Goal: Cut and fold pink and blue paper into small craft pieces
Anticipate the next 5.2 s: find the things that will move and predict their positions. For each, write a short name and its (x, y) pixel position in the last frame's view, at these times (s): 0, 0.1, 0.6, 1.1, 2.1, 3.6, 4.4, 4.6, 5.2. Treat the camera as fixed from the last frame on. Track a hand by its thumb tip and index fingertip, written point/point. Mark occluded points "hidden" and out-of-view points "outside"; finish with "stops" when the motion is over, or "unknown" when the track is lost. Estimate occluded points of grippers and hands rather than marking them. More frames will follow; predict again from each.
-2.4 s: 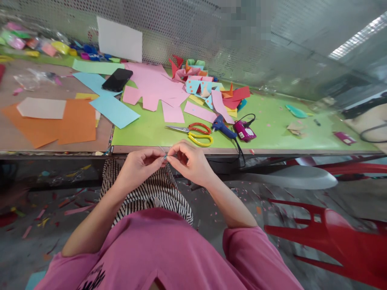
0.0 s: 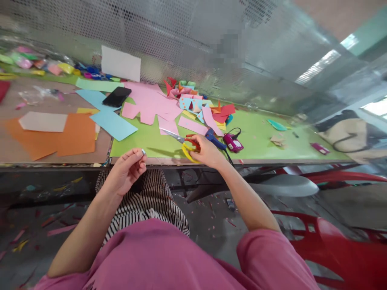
scissors with yellow and orange handles: (184, 143) (186, 154) (173, 181) (174, 182) (174, 183) (175, 183) (184, 155) (172, 156) (184, 152)
tiny blue paper piece: (143, 151) (142, 149) (141, 150) (143, 151) (143, 152) (144, 156) (158, 167) stops
left hand: (146, 151)/(140, 154) (144, 150)/(138, 152) (142, 150)/(140, 151) (144, 150)/(141, 153) (144, 149)/(139, 155) (145, 153)/(140, 158) (156, 165)/(154, 169) (156, 169)/(158, 170) (161, 173)/(158, 169)
right hand: (186, 152)/(187, 143) (181, 163)/(179, 160) (183, 194)/(168, 189) (185, 194)/(168, 189) (184, 195)/(169, 193) (181, 194)/(169, 192) (163, 176)/(172, 166) (158, 173)/(165, 164) (161, 166)/(172, 163)

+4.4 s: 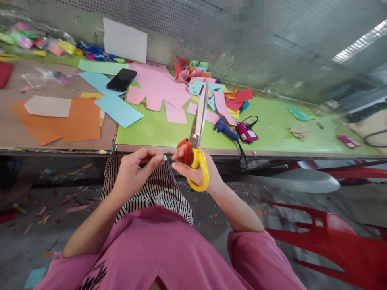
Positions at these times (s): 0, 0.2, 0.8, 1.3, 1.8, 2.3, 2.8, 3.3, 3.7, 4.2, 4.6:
scissors with yellow and orange handles: (196, 145) (182, 146) (196, 143) (187, 159) (195, 147) (194, 149) (180, 180) (181, 180) (182, 181) (183, 185) (196, 168)
tiny blue paper piece: (165, 158) (167, 159) (168, 157) (167, 162) (167, 159) (166, 161) (147, 143) (148, 144) (149, 146) (152, 155) (146, 152)
left hand: (163, 156)/(161, 160) (163, 160)/(165, 161) (168, 164)/(165, 159) (160, 163)/(165, 165) (164, 162)/(162, 160) (165, 162)/(160, 162) (147, 144)/(142, 151) (149, 145)/(142, 150) (150, 146)/(144, 151) (151, 155)/(148, 156) (146, 151)/(143, 153)
right hand: (170, 167)/(180, 157) (166, 164)/(173, 155) (169, 156)/(180, 153) (164, 169)/(177, 160) (165, 161)/(179, 156) (162, 165)/(177, 157) (180, 200)/(174, 189) (186, 198)/(175, 189) (182, 198)/(175, 189) (179, 199)/(178, 195) (182, 184)/(187, 176)

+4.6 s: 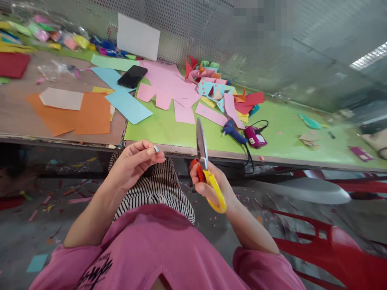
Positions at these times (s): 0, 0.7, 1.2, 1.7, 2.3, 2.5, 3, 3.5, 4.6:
scissors with yellow and orange handles: (205, 169) (185, 180) (183, 179) (188, 180) (184, 174) (184, 174) (185, 174) (185, 175) (188, 137)
tiny blue paper piece: (156, 149) (150, 139) (152, 141) (152, 141) (156, 149) (158, 151) (159, 151) (160, 150) (169, 153)
left hand: (156, 148)/(153, 150) (153, 139)/(145, 147) (155, 142)/(147, 146) (153, 140)/(146, 146) (156, 147)/(151, 148) (157, 149)/(153, 149) (158, 151)/(154, 152) (158, 150)/(154, 151) (169, 155)/(164, 156)
right hand: (190, 184)/(194, 176) (198, 203)/(177, 190) (185, 200)/(177, 190) (195, 205)/(181, 189) (169, 197)/(180, 168) (170, 197)/(182, 169) (170, 198)/(181, 168) (171, 200)/(181, 170) (167, 159)/(180, 150)

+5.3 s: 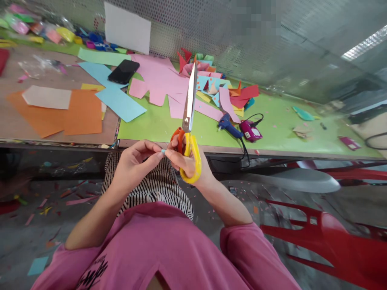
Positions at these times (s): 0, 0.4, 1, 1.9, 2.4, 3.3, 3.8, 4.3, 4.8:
scissors with yellow and orange handles: (188, 130) (177, 139) (186, 137) (180, 137) (182, 133) (168, 165) stops
tiny blue paper piece: (163, 151) (165, 158) (164, 160) (162, 155) (163, 154) (152, 139) stops
left hand: (165, 152)/(159, 152) (164, 158)/(161, 159) (161, 159)/(165, 152) (164, 157)/(160, 151) (164, 156)/(159, 156) (152, 140)/(146, 144) stops
right hand: (162, 151)/(174, 145) (163, 161)/(173, 151) (163, 159)/(174, 150) (159, 155)/(171, 149) (160, 150)/(172, 146) (161, 184)/(165, 174) (161, 184)/(166, 173) (165, 186)/(164, 173) (164, 186)/(168, 175)

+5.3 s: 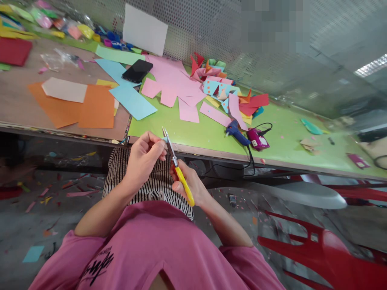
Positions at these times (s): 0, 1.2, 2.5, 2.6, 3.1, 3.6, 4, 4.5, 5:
scissors with yellow and orange handles: (177, 166) (177, 166) (218, 127) (220, 125) (224, 122) (230, 101) stops
tiny blue paper piece: (165, 139) (165, 141) (180, 104) (183, 107) (183, 110) stops
light blue rectangular paper sheet: (134, 101) (134, 101) (134, 101) (134, 101) (134, 101) (136, 97) (126, 97) stops
left hand: (165, 140)/(159, 145) (164, 142)/(159, 146) (177, 105)/(177, 105) (180, 106)/(180, 105) (181, 105)/(178, 105) (149, 121)/(149, 116) (151, 116)/(147, 118) (150, 88)/(150, 83) (154, 96)/(153, 91)
right hand: (173, 187)/(173, 175) (174, 188)/(175, 176) (214, 137)/(211, 127) (213, 135)/(211, 128) (216, 126)/(214, 127) (178, 128)/(178, 125) (173, 102)/(172, 99) (212, 119)/(207, 116) (204, 128)/(205, 127)

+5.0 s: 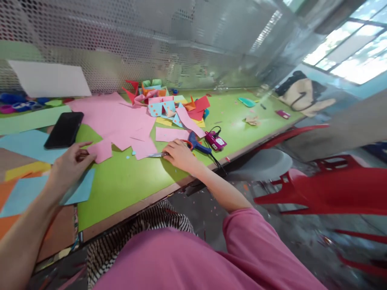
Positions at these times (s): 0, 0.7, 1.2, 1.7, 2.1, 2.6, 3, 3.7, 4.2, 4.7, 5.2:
blue hot glue gun: (198, 144) (195, 138) (198, 130) (124, 168) (122, 160) (124, 149) (123, 151) (120, 153) stops
left hand: (94, 152)/(92, 145) (93, 152)/(92, 144) (97, 151)/(98, 143) (106, 152)/(106, 142) (109, 153)/(106, 142) (109, 153)/(106, 144) (108, 153)/(108, 148) stops
right hand: (164, 155)/(164, 153) (197, 145)/(196, 136) (196, 135)/(198, 126) (142, 171)/(135, 150) (138, 168)/(133, 153) (131, 157)/(128, 159) (127, 159)/(126, 159) (125, 159)/(130, 162) (121, 161)/(133, 163) (124, 161)/(131, 163) (122, 162)/(135, 163)

